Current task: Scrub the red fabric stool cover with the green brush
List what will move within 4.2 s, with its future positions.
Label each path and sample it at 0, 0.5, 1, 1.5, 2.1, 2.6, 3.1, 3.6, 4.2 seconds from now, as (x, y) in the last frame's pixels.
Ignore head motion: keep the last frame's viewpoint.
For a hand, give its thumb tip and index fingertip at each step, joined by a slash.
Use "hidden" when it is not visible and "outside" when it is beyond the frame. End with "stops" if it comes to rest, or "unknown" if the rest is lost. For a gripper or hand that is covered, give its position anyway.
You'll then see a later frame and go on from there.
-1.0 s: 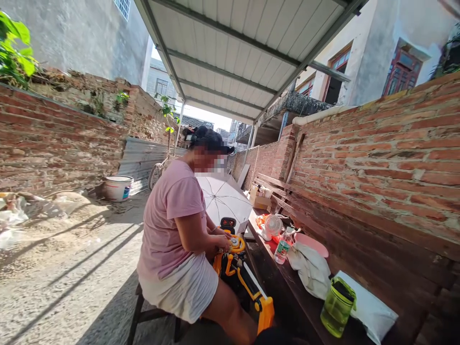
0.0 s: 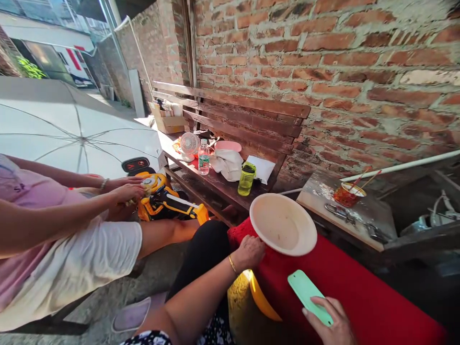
mint green scrub brush: (310, 297) (308, 295) (296, 276) (294, 290) (311, 305) (298, 300) (334, 325) outside outside
left hand: (262, 253)/(263, 251) (261, 251)/(261, 250) (263, 252)/(263, 251) (268, 258)/(268, 257) (275, 267)/(274, 267) (278, 271)/(277, 271) (282, 280)/(281, 280) (292, 288)/(293, 276) (292, 292)/(295, 274)
right hand: (307, 307)/(308, 301) (306, 301)/(308, 300) (292, 282)/(296, 283) (292, 303)/(295, 300) (309, 321)/(310, 313) (298, 319)/(297, 309) unknown

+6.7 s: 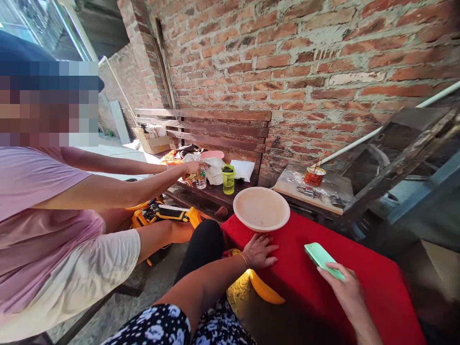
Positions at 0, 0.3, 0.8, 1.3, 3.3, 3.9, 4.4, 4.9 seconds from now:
mint green scrub brush: (323, 261) (308, 256) (329, 268) (413, 320) (399, 317) (349, 263) outside outside
right hand: (322, 265)/(327, 267) (308, 266)/(309, 261) (329, 276)/(329, 272) (408, 313)/(415, 319) (394, 317)/(394, 312) (348, 271)/(351, 269) outside outside

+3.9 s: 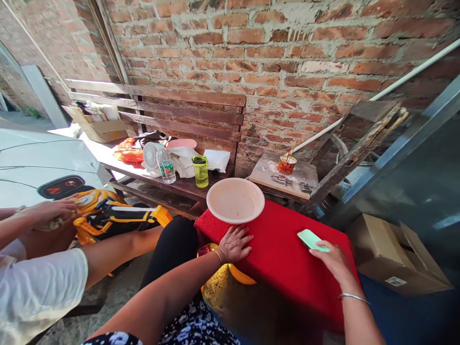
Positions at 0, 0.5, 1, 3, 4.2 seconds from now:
mint green scrub brush: (313, 241) (369, 298) (387, 321) (352, 252) (318, 226)
right hand: (312, 249)/(315, 246) (366, 304)/(367, 301) (384, 326)/(381, 316) (351, 254)/(356, 255) (305, 225)/(310, 226)

